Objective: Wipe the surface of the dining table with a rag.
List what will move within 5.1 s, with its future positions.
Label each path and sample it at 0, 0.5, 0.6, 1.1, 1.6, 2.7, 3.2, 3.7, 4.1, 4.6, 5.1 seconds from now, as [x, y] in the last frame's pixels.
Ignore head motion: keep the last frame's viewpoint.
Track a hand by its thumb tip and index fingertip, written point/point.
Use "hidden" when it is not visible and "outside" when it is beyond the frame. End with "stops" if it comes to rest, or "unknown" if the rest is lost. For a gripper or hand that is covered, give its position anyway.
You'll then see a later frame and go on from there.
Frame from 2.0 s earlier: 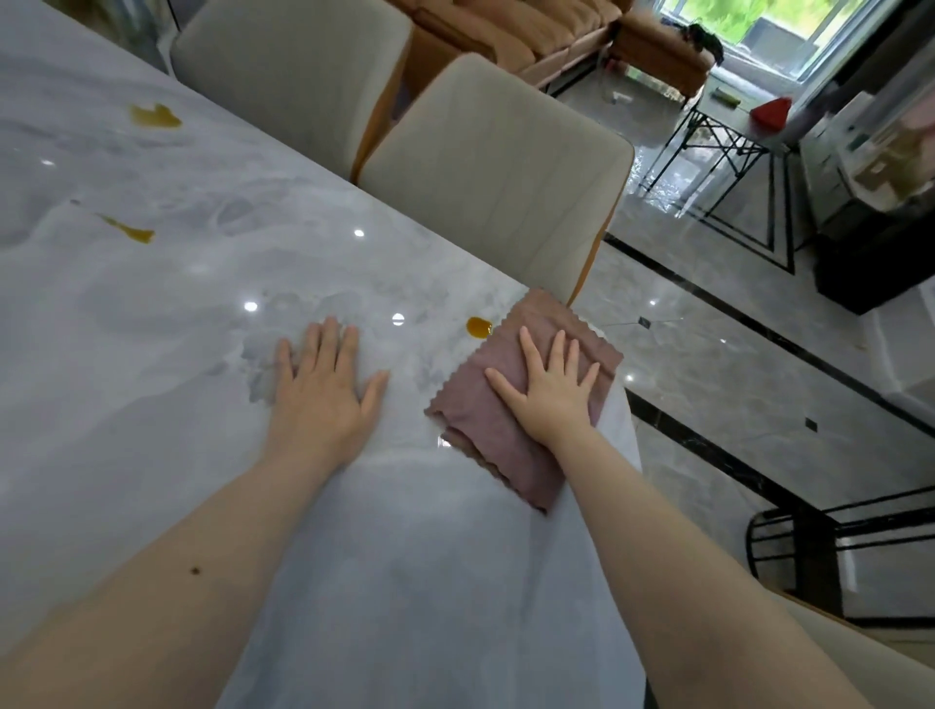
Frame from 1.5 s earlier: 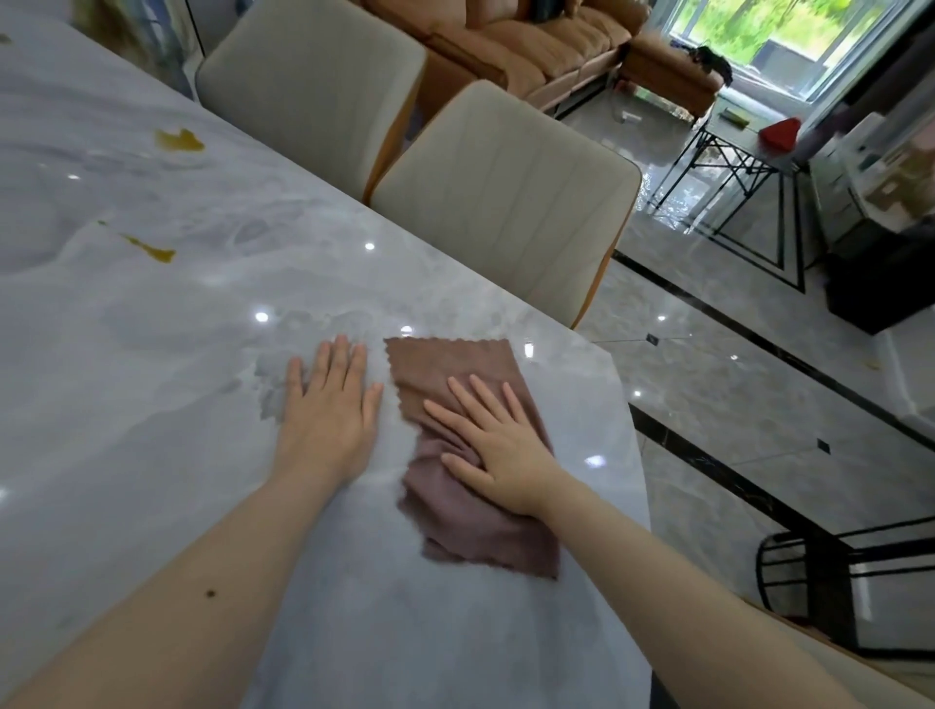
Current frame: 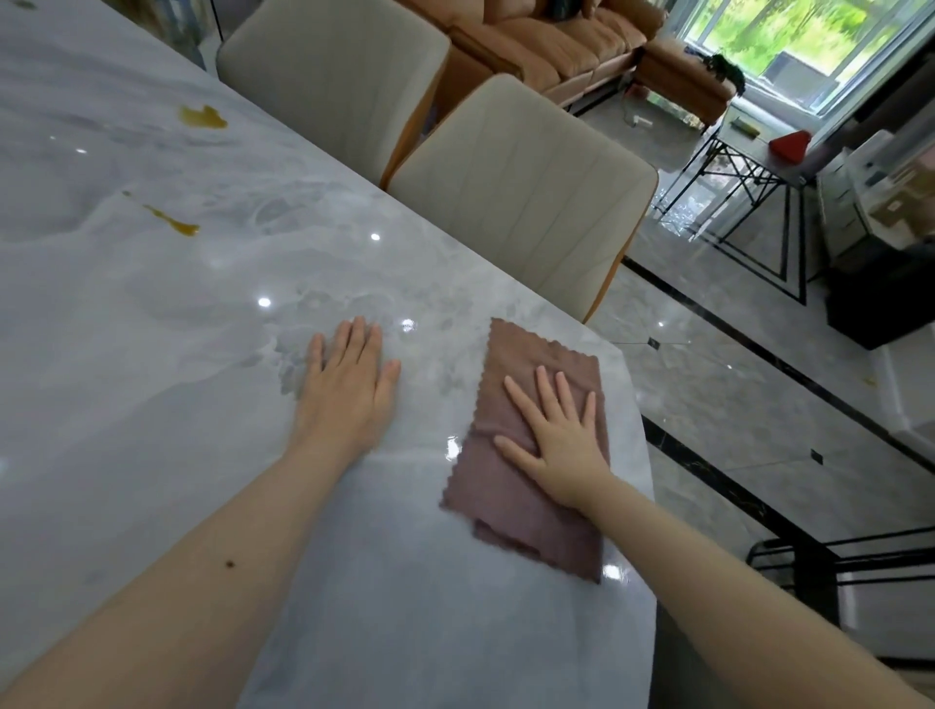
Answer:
mauve cleaning rag: [530, 449] [304, 473] [322, 463] [95, 418] outside outside [50, 389] outside [217, 337] [209, 277] [189, 322]
left hand: [386, 360]/[370, 321] [111, 379]/[115, 346] outside outside outside outside outside outside outside [52, 303]/[33, 250] [44, 299]/[31, 248]
right hand: [498, 433]/[511, 374] [283, 454]/[260, 414] [298, 430]/[280, 391] outside/[93, 313] outside outside [10, 381]/outside outside [177, 317]/[184, 268] [147, 245]/[169, 208] [143, 316]/[119, 276]

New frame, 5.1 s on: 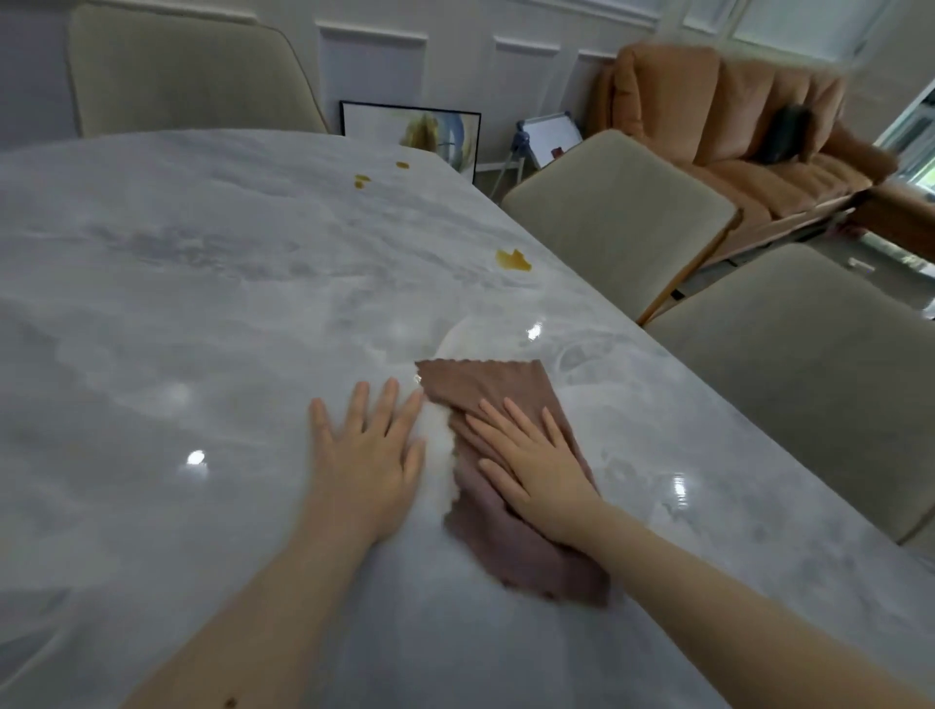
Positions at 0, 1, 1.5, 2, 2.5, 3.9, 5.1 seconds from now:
mauve cleaning rag: [514, 475] [586, 524] [539, 707] outside hidden hidden outside
left hand: [418, 430]/[414, 380] [415, 435]/[411, 388] [456, 567]/[469, 535] outside unknown
right hand: [480, 460]/[464, 415] [581, 496]/[572, 452] [552, 687]/[523, 643] outside unknown

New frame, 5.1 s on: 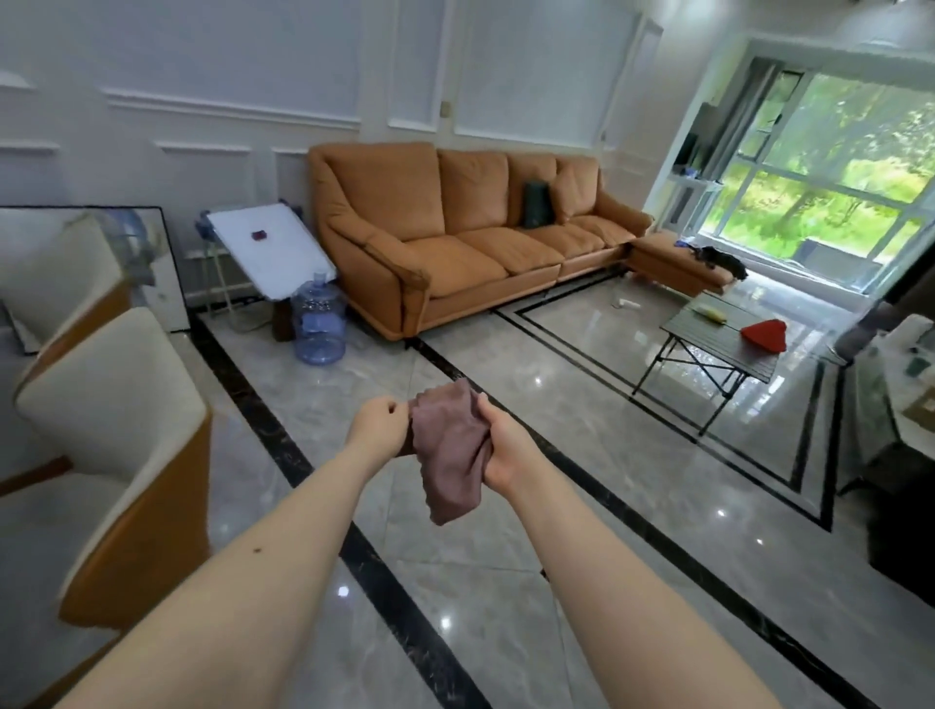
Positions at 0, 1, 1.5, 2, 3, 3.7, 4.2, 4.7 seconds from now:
mauve cleaning rag: [449, 447] [252, 249] [236, 194] [146, 170] outside outside outside outside
left hand: [402, 404]/[401, 427] [194, 237]/[211, 249] [192, 185]/[205, 193] [102, 162]/[119, 169] outside outside outside outside
right hand: [475, 388]/[439, 403] [244, 207]/[231, 222] [225, 165]/[219, 170] [131, 141]/[122, 154] outside outside outside outside

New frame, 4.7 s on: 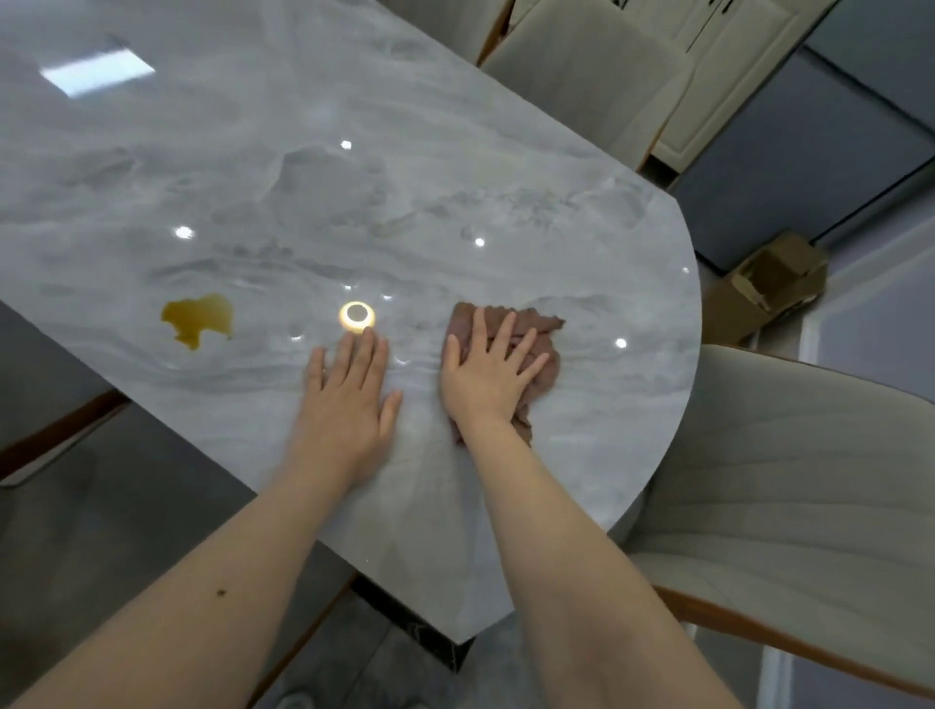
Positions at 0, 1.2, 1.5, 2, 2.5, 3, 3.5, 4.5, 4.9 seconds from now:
mauve cleaning rag: [500, 365] [468, 329] [526, 456] [504, 460] [450, 335] [356, 271] [307, 293] [291, 385] [241, 372]
left hand: [396, 386]/[376, 337] [384, 381]/[374, 332] [382, 382]/[371, 334] [385, 385]/[368, 334] [377, 367]/[362, 319] [94, 283]/[59, 255] [92, 292]/[54, 257] [74, 319]/[8, 296] [75, 322]/[13, 295]
right hand: [454, 341]/[482, 310] [422, 318]/[433, 286] [477, 449]/[479, 398] [455, 467]/[453, 413] [400, 323]/[413, 286] [299, 262]/[312, 226] [263, 309]/[248, 267] [249, 429]/[216, 384] [182, 399]/[164, 346]

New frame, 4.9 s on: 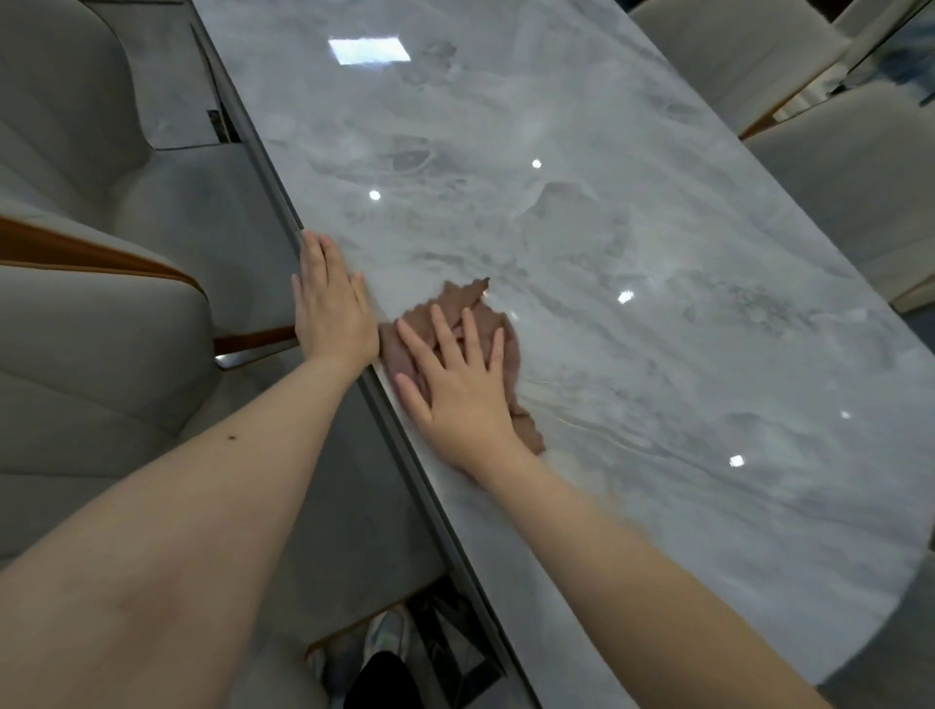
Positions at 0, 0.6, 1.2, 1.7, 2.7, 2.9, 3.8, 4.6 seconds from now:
mauve cleaning rag: [456, 368] [494, 487] [559, 484] [543, 293] [558, 538] [652, 594] outside outside
left hand: [352, 272]/[320, 234] [409, 328]/[393, 285] [414, 309]/[396, 270] [374, 273]/[347, 238] [494, 416]/[501, 405] [625, 495]/[627, 499] outside outside
right hand: [404, 372]/[407, 320] [428, 513]/[438, 441] [503, 491]/[512, 430] [494, 268]/[521, 239] [592, 486]/[560, 467] [728, 544]/[658, 525] outside outside

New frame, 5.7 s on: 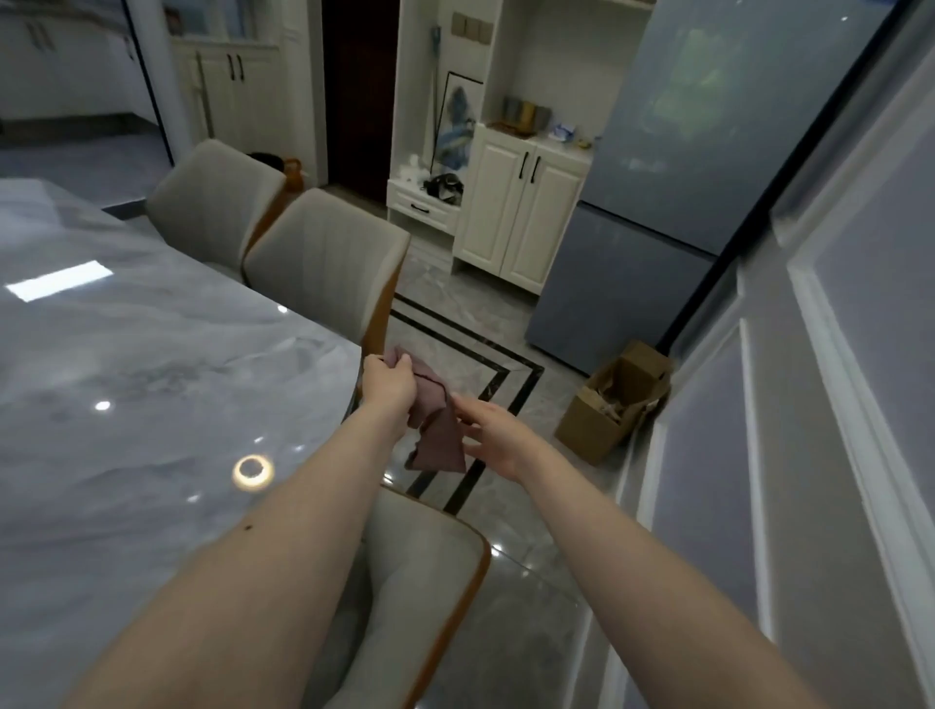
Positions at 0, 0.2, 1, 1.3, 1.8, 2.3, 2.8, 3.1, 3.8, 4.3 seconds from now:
mauve cleaning rag: [432, 414] [423, 386] [442, 331] [474, 334] [511, 312] [545, 279] [523, 221] [518, 206] [513, 160] [519, 148]
left hand: [402, 355]/[400, 363] [380, 341]/[382, 345] [400, 310]/[406, 314] [452, 314]/[443, 317] [490, 303]/[496, 301] [511, 233]/[513, 265] [528, 217]/[527, 218] [508, 201]/[508, 199] [503, 139]/[499, 145] [515, 125]/[503, 125]
right hand: [445, 393]/[433, 405] [437, 366]/[421, 379] [462, 322]/[455, 323] [498, 313]/[490, 314] [511, 287]/[509, 294] [538, 260]/[535, 263] [533, 210]/[532, 210] [530, 192]/[529, 193] [526, 153]/[529, 148] [535, 136]/[542, 134]

